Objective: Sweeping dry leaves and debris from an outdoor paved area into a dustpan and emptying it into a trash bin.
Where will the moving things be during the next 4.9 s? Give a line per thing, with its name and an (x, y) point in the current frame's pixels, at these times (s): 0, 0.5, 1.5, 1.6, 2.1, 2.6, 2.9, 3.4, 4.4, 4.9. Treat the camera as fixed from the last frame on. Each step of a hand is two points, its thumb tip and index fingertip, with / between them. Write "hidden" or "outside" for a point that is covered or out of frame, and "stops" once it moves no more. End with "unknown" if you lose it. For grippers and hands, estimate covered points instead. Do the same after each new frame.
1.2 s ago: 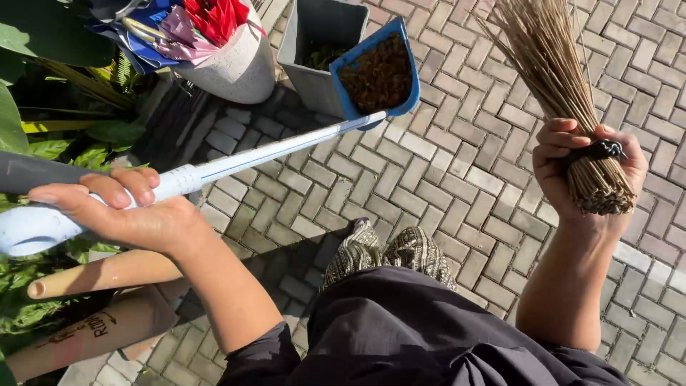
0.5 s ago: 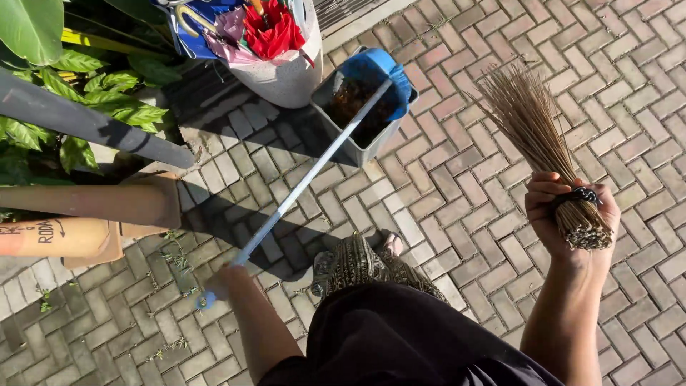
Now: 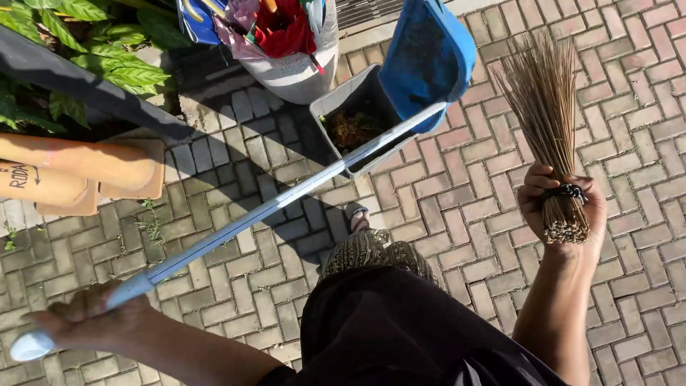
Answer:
blue long-handled dustpan: (423, 75) (413, 90) (332, 224) (331, 226) (324, 231) (325, 121) (347, 43) outside hidden hidden
brown stick broom: (549, 134) (487, 46) (401, 79) (403, 77) (409, 105) (445, 61) outside outside outside outside
gray plastic trash bin: (359, 123) (359, 123) (368, 139) (368, 141) (368, 145) (392, 109) (441, 44) outside outside outside
left hand: (47, 318)/(77, 316) (464, 241)/(412, 230) (340, 151)/(330, 151) (344, 155)/(330, 154) (336, 154)/(319, 159) (339, 126)/(335, 127) (373, 49)/(367, 63) outside unknown
right hand: (574, 177)/(549, 165) (499, 64)/(495, 64) (405, 118)/(407, 118) (405, 118)/(408, 118) (409, 128)/(410, 132) (455, 87)/(452, 91) (528, 13)/(520, 21) outside outside outside

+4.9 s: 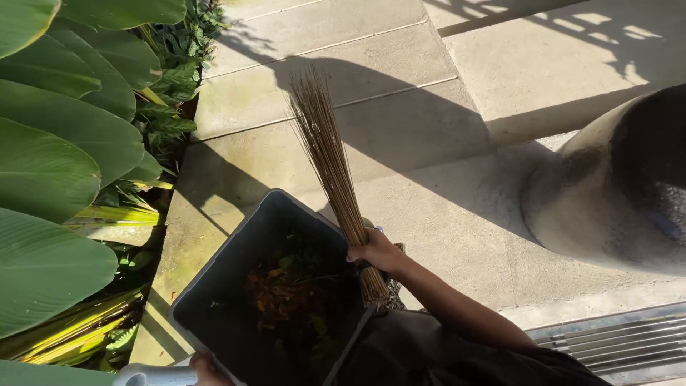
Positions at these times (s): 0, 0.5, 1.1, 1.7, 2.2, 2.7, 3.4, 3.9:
blue long-handled dustpan: hidden (198, 228) (225, 80) outside outside outside outside outside
brown stick broom: (339, 188) (351, 77) outside outside outside outside outside outside
gray plastic trash bin: (277, 295) (292, 169) (303, 34) outside outside outside outside outside
right hand: (350, 265)/(351, 258) (360, 127)/(361, 127) outside outside outside outside outside outside

